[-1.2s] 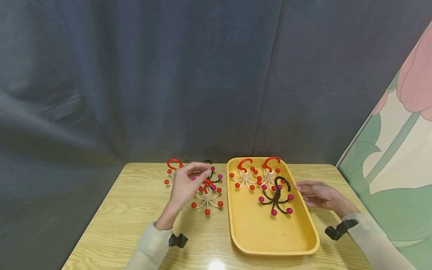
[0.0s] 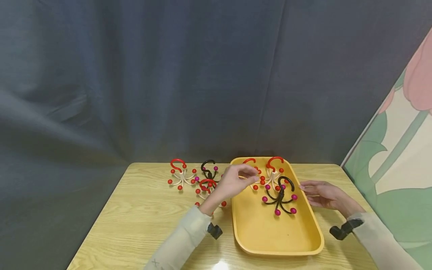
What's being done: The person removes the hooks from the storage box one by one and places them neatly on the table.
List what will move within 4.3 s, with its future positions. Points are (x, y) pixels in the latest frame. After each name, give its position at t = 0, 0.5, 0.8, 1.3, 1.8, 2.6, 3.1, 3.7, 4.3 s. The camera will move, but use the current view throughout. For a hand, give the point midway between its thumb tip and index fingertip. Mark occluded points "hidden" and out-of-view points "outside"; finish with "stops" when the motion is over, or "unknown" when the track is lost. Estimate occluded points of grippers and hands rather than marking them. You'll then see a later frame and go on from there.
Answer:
black hook with magenta balls: (280, 197) (280, 197) (280, 197) (280, 197) (280, 197) (280, 197) (281, 196) (282, 195) (271, 189)
left hand: (263, 176) (275, 173) (282, 175) (290, 179) (289, 179) (289, 183) (288, 183) (289, 179) (278, 171)

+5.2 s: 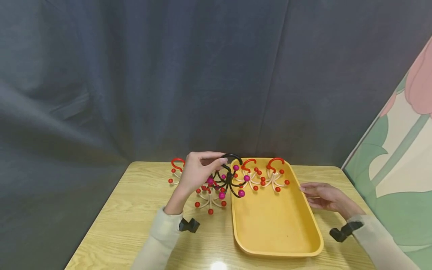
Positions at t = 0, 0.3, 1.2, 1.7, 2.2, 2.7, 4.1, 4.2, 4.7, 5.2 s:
black hook with magenta balls: hidden (215, 176) (183, 184) (180, 191) stops

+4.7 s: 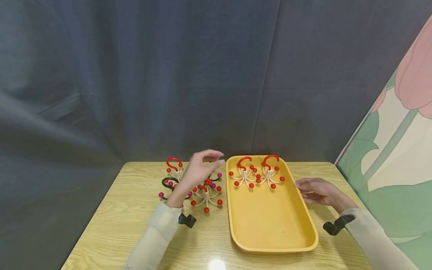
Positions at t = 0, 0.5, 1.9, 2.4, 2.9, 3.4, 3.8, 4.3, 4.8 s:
white hook with red handle and balls: (244, 173) (244, 173) (244, 173) (244, 174) (245, 172) (244, 169) (241, 171) (232, 172) (224, 187)
left hand: (229, 159) (240, 156) (248, 161) (249, 161) (248, 158) (248, 154) (246, 153) (237, 153) (227, 166)

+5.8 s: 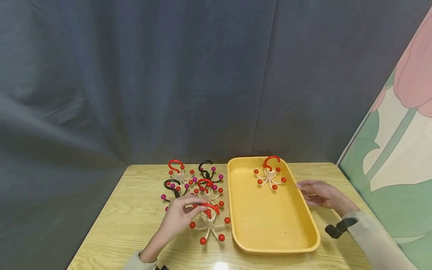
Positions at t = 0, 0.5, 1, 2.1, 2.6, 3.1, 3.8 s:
left hand: (212, 205) (212, 208) (210, 208) (212, 204) (221, 181) (240, 158) (259, 147)

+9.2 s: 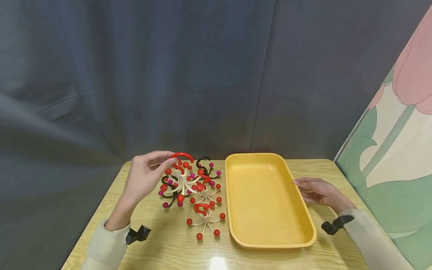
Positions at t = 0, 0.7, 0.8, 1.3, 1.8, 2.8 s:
white hook with red handle and balls: (182, 178) (171, 198) (170, 201) (170, 213) (172, 216) (172, 217)
left hand: (181, 159) (165, 181) (164, 183) (167, 196) (169, 201) (167, 203)

